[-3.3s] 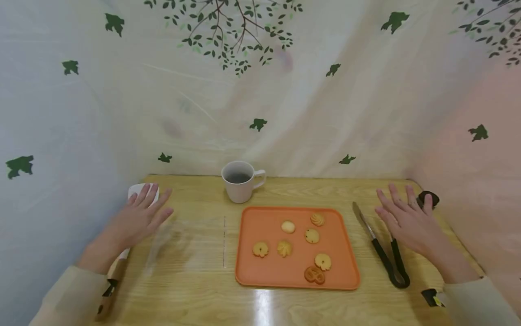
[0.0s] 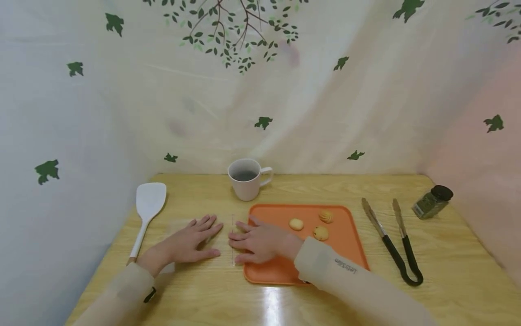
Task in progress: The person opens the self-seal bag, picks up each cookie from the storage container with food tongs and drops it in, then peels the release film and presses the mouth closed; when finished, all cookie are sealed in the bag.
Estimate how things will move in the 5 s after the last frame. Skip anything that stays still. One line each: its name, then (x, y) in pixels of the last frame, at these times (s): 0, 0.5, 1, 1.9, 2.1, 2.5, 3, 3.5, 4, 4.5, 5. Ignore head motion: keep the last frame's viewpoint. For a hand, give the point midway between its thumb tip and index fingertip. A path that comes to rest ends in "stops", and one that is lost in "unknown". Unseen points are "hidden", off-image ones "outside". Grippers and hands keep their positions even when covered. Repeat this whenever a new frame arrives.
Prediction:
right hand: (231, 252) (230, 251) (233, 254) (234, 253) (233, 253) (234, 249) (231, 253) (230, 253) (228, 249) (236, 243) (263, 226)

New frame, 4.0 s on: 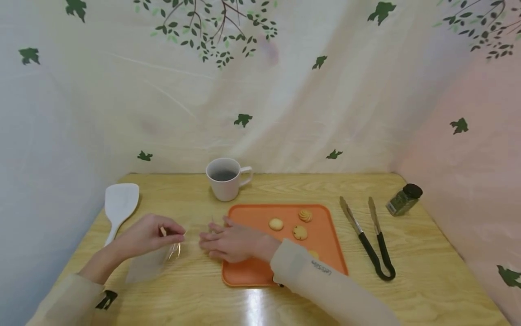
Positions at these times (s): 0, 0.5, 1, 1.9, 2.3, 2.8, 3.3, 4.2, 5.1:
metal tongs with black handles: (370, 235) (370, 235) (370, 235) (370, 235) (370, 235) (371, 235) (371, 234) (376, 229) (365, 254)
right hand: (205, 250) (213, 243) (241, 225) (347, 220) (377, 235) (372, 234) (371, 236) (377, 234) (370, 255)

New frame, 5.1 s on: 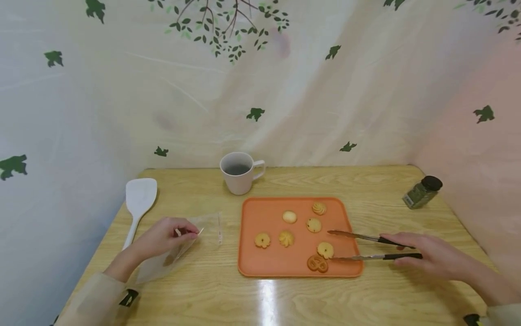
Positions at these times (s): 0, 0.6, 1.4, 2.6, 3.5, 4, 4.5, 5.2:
metal tongs with black handles: (381, 248) (374, 251) (371, 250) (368, 246) (380, 243) (377, 242) (378, 240) (373, 239)
flower-shaped cookie with a hole: (326, 250) (326, 250) (326, 250) (328, 242) (341, 239) (336, 236) (333, 234) (330, 233)
right hand: (386, 249) (381, 252) (379, 251) (375, 248) (388, 245) (386, 246) (387, 244) (382, 243)

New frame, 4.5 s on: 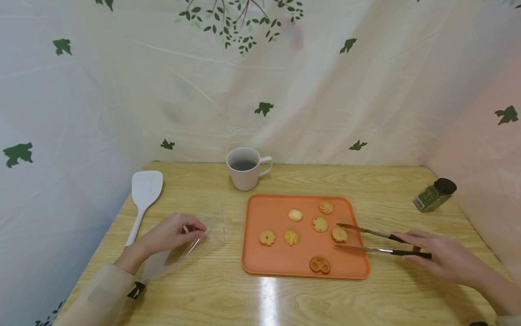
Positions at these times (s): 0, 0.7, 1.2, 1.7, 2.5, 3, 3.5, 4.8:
clear self-seal plastic bag: (187, 245) (186, 246) (187, 243) (190, 241) (196, 240) stops
metal tongs with black handles: (388, 244) (382, 242) (369, 238) (332, 231) (268, 224) (254, 226) (245, 227) (265, 224)
flower-shaped cookie with a hole: (339, 235) (337, 233) (324, 230) (290, 228) (230, 231) (219, 235) hidden (206, 245)
left hand: (206, 234) (205, 235) (205, 233) (207, 231) (210, 231) stops
right hand: (396, 247) (391, 247) (380, 241) (345, 232) (276, 225) (262, 227) (253, 227) (274, 224)

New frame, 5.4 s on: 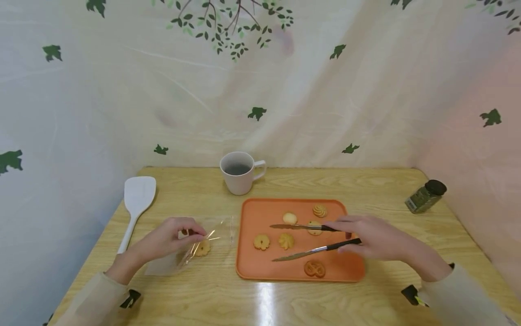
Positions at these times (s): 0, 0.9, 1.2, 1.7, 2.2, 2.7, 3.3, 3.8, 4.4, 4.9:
metal tongs with black handles: (321, 238) (358, 260) (357, 254) (357, 256) (357, 257) (356, 256) (355, 256) (354, 256) (353, 255) (349, 246)
brown pretzel-shaped cookie: (314, 268) (314, 268) (310, 260) (310, 257) (310, 256) (310, 256) (310, 256) (310, 256) (309, 253) (304, 244)
right hand: (330, 238) (367, 261) (365, 256) (366, 258) (366, 259) (365, 258) (361, 255) (361, 259) (362, 256) (358, 248)

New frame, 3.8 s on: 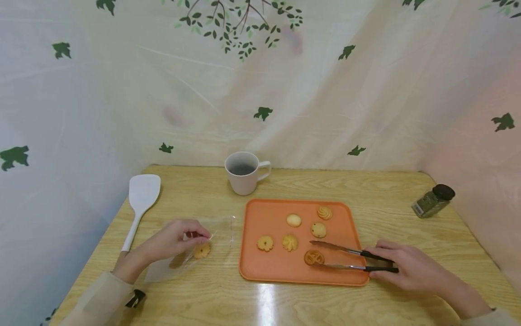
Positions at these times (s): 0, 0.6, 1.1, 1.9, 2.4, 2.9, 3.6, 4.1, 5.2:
metal tongs with black handles: (359, 260) (358, 258) (354, 250) (277, 236) (255, 229) (238, 235) (238, 235) (242, 233) (288, 227)
brown pretzel-shaped cookie: (314, 257) (313, 256) (308, 246) (238, 241) (220, 229) hidden hidden hidden hidden
right hand: (367, 263) (367, 260) (363, 251) (287, 238) (262, 236) (249, 243) (246, 241) (252, 241) (297, 230)

